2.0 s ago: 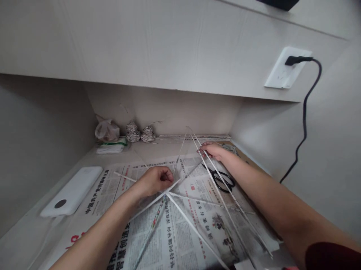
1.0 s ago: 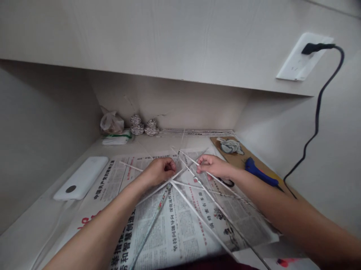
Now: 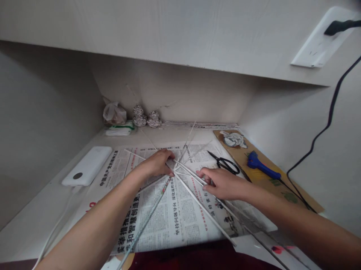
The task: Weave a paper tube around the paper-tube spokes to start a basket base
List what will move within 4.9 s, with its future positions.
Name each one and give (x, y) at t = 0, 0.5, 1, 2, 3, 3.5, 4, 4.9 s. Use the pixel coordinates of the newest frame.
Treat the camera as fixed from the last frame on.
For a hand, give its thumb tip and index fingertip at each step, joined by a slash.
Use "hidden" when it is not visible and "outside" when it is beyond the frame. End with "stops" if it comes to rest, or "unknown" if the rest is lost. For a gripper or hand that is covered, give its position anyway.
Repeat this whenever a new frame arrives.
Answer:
folded paper weaving tube: (217, 195) (215, 190) (185, 172) (208, 181) (206, 183) (204, 184) (179, 171) (179, 172)
left hand: (172, 175)/(175, 160) (172, 174)/(177, 162) (174, 174)/(175, 164) (173, 175)/(174, 166) (172, 174)/(172, 166) (171, 166)/(171, 168) (170, 168)/(172, 168) (169, 169)/(170, 170)
right hand: (205, 187)/(200, 178) (202, 178)/(196, 176) (184, 174)/(181, 168) (183, 170)/(179, 168) (183, 171)/(178, 168) (180, 169)/(177, 169) (179, 171)/(177, 170) (176, 172)/(176, 171)

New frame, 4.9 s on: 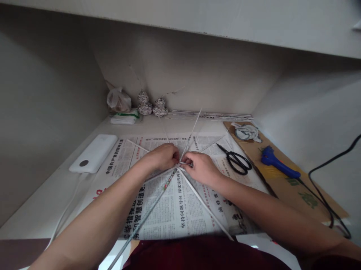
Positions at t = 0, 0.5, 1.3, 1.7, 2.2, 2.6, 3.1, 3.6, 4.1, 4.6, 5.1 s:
star of paper-tube spokes: (178, 167) (178, 167) (182, 161) stops
folded paper weaving tube: (186, 165) (185, 165) (190, 163) (190, 162) (192, 165) (192, 166) (192, 165) (192, 166) (190, 165) (220, 189) (220, 194)
left hand: (175, 161)/(177, 162) (176, 168)/(176, 162) (187, 159)/(185, 153) (185, 159)/(182, 157) (185, 159)/(182, 159) (184, 159)/(183, 157) (186, 159)/(184, 155) (191, 158)/(187, 156) stops
right hand: (182, 165)/(183, 164) (184, 165)/(182, 165) (189, 159)/(187, 158) (189, 158)/(184, 155) (190, 158)/(183, 157) (190, 158)/(182, 158) (189, 159)/(188, 154) (190, 159)/(188, 156) (187, 161)/(188, 159) (187, 163)/(188, 164) (186, 162)/(188, 162)

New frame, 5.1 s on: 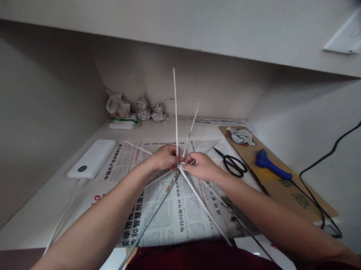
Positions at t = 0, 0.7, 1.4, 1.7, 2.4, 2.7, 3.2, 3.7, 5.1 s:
folded paper weaving tube: (217, 197) (187, 164) (184, 166) (183, 167) (182, 166) (183, 167) (184, 169) (187, 170) (215, 180)
left hand: (187, 161)/(183, 159) (182, 158)/(179, 155) (181, 158)/(179, 156) (180, 157)/(180, 158) (179, 157)/(180, 157) (180, 157)/(180, 159) (183, 157)/(181, 158) (183, 151)/(179, 159) (185, 164)/(184, 157)
right hand: (184, 166)/(186, 166) (185, 163)/(182, 160) (184, 165)/(179, 163) (184, 165)/(175, 162) (183, 166)/(175, 161) (184, 166)/(175, 163) (185, 167)/(176, 165) (184, 165)/(178, 164) (188, 162)/(189, 162)

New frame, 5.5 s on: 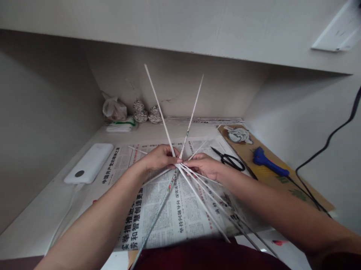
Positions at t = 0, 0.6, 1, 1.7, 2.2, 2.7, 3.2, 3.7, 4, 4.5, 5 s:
star of paper-tube spokes: (178, 165) (178, 167) (178, 168) (178, 171) (175, 169) (176, 173) (174, 169) (173, 166) (174, 166) (176, 167) (177, 168)
folded paper weaving tube: (214, 191) (215, 195) (214, 197) (218, 205) (218, 203) (219, 189) (220, 192) (215, 195) (212, 195) (212, 195) (215, 197)
left hand: (183, 165)/(181, 161) (184, 167)/(180, 164) (181, 168)/(178, 164) (180, 172)/(181, 169) (179, 170)/(179, 167) (180, 175)/(181, 171) (179, 169)/(178, 165) (178, 167)/(180, 162) (178, 165)/(180, 160) (181, 168)/(183, 164) (183, 171)/(184, 163)
right hand: (182, 164)/(184, 165) (182, 162)/(186, 164) (183, 161)/(186, 163) (187, 172)/(185, 170) (189, 180)/(192, 179) (205, 179)/(207, 180) (197, 178)/(197, 181) (182, 176)/(184, 173) (180, 172)/(181, 167) (176, 170)/(180, 171) (180, 169)/(182, 170)

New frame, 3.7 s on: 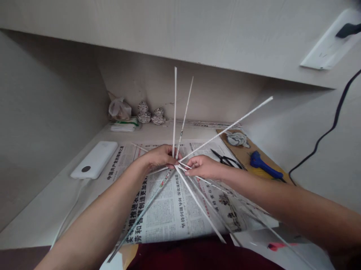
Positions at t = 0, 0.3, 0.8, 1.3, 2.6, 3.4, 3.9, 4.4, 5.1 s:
folded paper weaving tube: (215, 193) (212, 193) (212, 193) (214, 195) (217, 188) (211, 200) (206, 180) (200, 171) (198, 170)
right hand: (184, 175)/(186, 171) (182, 171)/(183, 166) (179, 169)/(182, 170) (182, 169)/(184, 169) (193, 173)/(191, 170) (198, 178)/(185, 167) (202, 173)/(191, 168) (201, 171)/(194, 169) (197, 169)/(195, 170)

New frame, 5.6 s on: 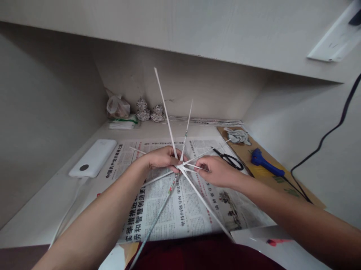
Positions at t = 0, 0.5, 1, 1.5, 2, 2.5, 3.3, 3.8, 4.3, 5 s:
star of paper-tube spokes: (180, 167) (182, 168) (183, 168) (181, 168) (180, 172) stops
folded paper weaving tube: (200, 170) (217, 197) (221, 196) (223, 192) (218, 182) (224, 193) (223, 195) (221, 194) (220, 192) (218, 192)
left hand: (187, 166)/(190, 164) (185, 169)/(190, 164) (185, 169)/(189, 164) (186, 168)/(188, 165) (186, 172)/(183, 169) (185, 174)/(185, 172) (186, 173)/(185, 171) (184, 174)/(185, 171) (182, 174)/(185, 170) (182, 172)/(186, 167)
right hand: (198, 170)/(198, 173) (192, 187)/(192, 185) (195, 183)/(198, 183) (203, 180)/(205, 181) (206, 175)/(206, 173) (207, 189)/(206, 187) (196, 181)/(196, 180) (186, 179)/(190, 177) (187, 178)/(186, 177) (187, 174)/(186, 172)

